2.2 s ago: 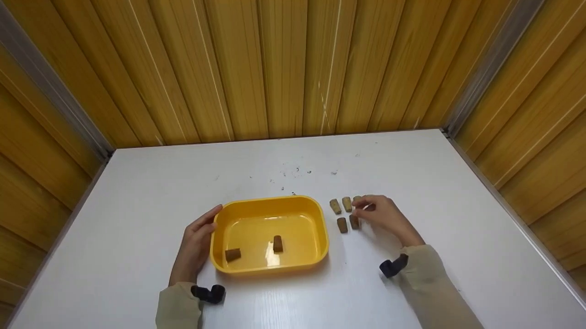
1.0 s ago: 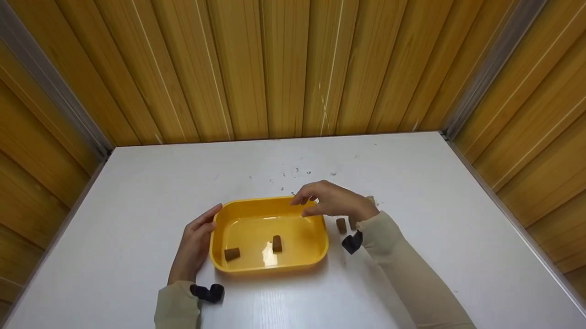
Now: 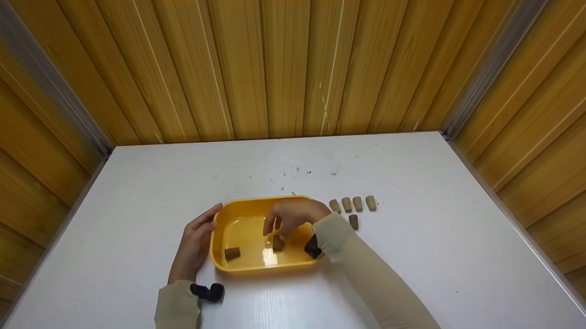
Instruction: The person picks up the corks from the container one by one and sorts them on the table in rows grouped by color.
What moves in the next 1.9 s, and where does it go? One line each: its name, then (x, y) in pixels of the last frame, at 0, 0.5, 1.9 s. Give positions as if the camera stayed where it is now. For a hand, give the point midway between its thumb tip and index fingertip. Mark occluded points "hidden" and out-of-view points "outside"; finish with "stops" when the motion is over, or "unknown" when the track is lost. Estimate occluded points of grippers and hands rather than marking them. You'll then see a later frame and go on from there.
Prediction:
dark brown cork: (277, 243) (277, 245) (279, 230)

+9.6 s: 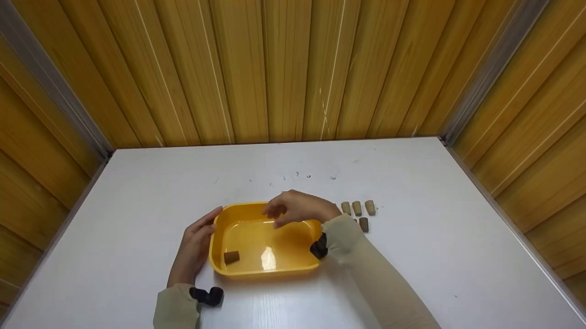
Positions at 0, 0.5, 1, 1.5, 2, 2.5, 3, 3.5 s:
dark brown cork: (232, 257) (232, 257) (232, 257) (232, 257) (230, 257) (238, 249) (248, 238) (263, 224)
right hand: (274, 224) (251, 239) (242, 251) (235, 261) (235, 261) (244, 255) (253, 241) (267, 229)

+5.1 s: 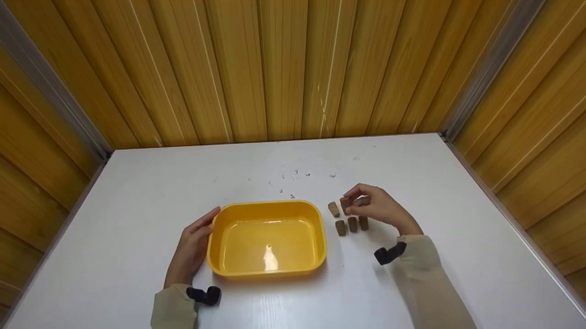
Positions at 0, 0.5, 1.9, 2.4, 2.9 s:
dark brown cork: (346, 204) (361, 209) (377, 219) stops
right hand: (350, 207) (365, 212) (382, 222) stops

